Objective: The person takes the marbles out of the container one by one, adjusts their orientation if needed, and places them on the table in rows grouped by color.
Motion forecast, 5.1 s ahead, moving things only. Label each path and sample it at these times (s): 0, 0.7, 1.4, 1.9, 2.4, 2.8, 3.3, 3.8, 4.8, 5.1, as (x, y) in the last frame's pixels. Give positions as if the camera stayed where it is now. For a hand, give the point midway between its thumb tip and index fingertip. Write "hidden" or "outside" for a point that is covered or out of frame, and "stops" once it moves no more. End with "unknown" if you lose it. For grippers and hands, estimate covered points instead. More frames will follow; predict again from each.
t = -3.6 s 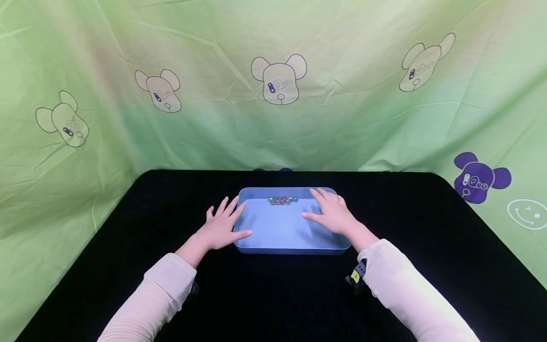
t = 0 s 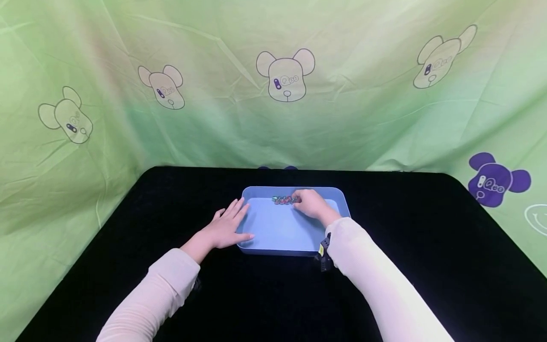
green glass marble: (293, 201) (293, 201) (293, 202) (293, 202) (295, 202) (298, 202) (298, 201) (295, 203) (289, 213) (287, 217)
right hand: (307, 202) (306, 202) (307, 202) (308, 202) (311, 203) (313, 201) (312, 201) (309, 203) (303, 214) (301, 219)

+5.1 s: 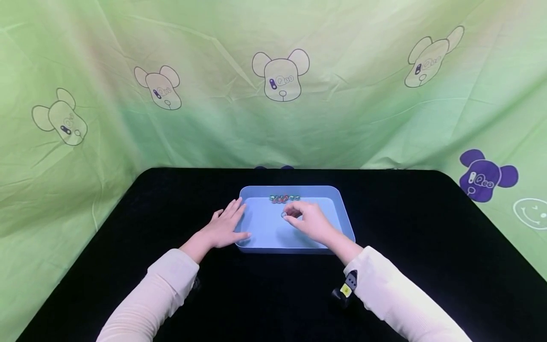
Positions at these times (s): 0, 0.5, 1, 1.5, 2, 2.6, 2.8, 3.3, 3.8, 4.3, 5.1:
green glass marble: (284, 215) (280, 222) (275, 230) (269, 240) (266, 251) (263, 260) (262, 262) (259, 268) (258, 272) stops
right hand: (297, 216) (294, 224) (289, 232) (284, 242) (279, 252) (277, 261) (276, 264) (274, 270) (271, 274) stops

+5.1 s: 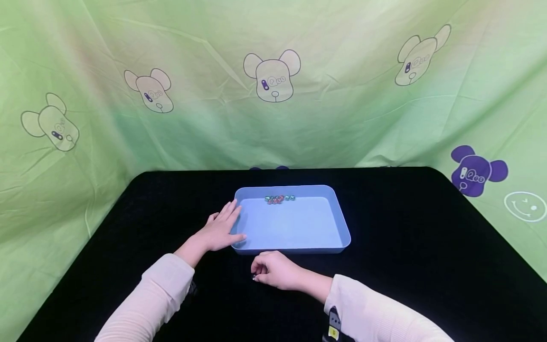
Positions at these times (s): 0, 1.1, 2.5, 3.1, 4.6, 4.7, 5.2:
right hand: (269, 276) (270, 276) (278, 266) (282, 259) (288, 243) (289, 242) (291, 237)

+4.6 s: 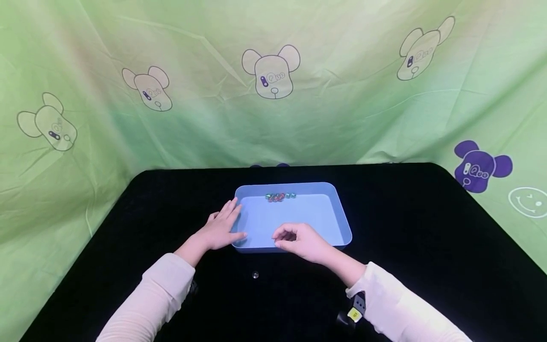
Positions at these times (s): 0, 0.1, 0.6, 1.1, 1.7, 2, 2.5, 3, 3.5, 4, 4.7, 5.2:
right hand: (289, 242) (290, 241) (291, 235) (294, 231) (296, 225) (299, 222) (299, 218) (300, 211) (299, 204) (300, 199) (301, 194) (300, 193)

